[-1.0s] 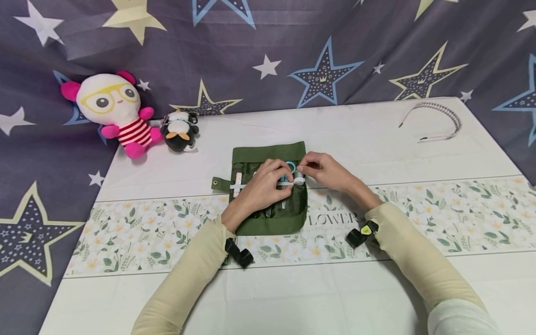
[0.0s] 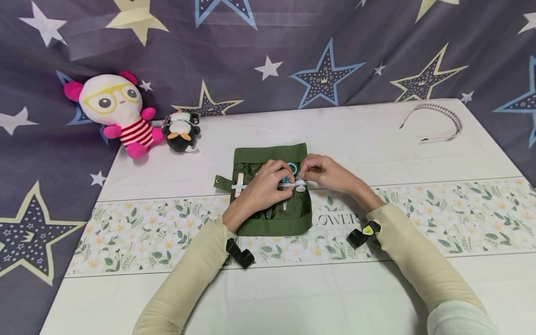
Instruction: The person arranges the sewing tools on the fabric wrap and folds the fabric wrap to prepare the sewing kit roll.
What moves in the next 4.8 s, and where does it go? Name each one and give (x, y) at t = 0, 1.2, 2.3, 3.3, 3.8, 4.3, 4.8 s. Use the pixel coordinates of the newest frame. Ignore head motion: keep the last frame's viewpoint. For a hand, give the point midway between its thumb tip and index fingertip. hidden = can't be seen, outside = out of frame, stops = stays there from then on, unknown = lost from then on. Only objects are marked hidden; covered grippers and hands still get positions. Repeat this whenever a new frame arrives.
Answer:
small white thread spool: (301, 184) (300, 185) (300, 185) (300, 185) (300, 185) (299, 192) (298, 199)
left hand: (287, 186) (263, 188) (223, 227) (224, 233) (223, 232) (213, 214) (218, 180)
right hand: (296, 178) (297, 164) (302, 145) (296, 144) (297, 144) (310, 151) (329, 172)

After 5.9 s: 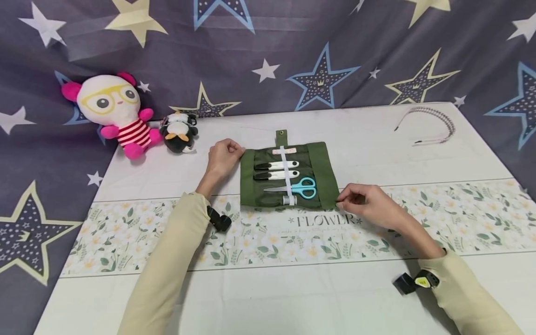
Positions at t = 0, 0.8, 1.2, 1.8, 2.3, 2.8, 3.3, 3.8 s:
left hand: (237, 150) (238, 148) (238, 155) (247, 209) (245, 211) (242, 206) (241, 196) (241, 188)
right hand: (333, 205) (332, 208) (331, 207) (329, 208) (329, 207) (330, 200) (329, 191) (326, 182)

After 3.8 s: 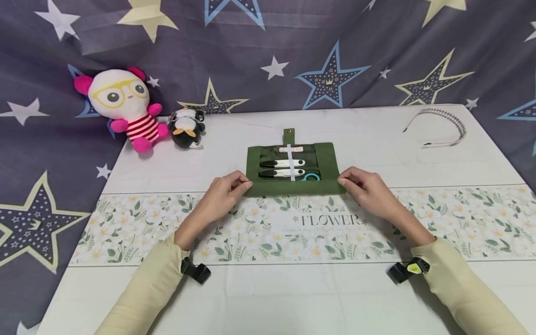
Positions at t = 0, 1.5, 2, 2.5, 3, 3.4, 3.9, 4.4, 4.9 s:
left hand: (246, 185) (252, 183) (254, 189) (251, 191) (247, 188) (248, 174) (247, 179) (244, 172) (247, 168)
right hand: (332, 182) (328, 174) (326, 180) (326, 188) (329, 188) (327, 175) (325, 170) (326, 166) (325, 165)

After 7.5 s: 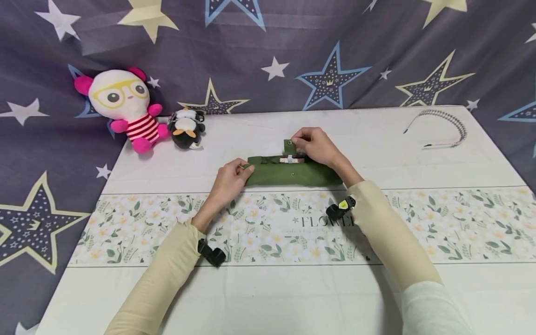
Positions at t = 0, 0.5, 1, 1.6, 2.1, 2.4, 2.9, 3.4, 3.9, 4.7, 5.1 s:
right hand: (287, 142) (287, 146) (288, 152) (288, 164) (289, 173) (290, 177) (288, 182) (288, 179) (288, 179) (292, 177) (297, 173)

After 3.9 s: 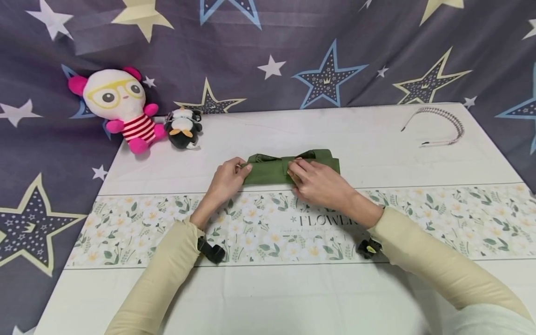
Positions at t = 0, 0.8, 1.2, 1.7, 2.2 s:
right hand: (286, 178) (290, 176) (295, 172) (330, 164) unknown

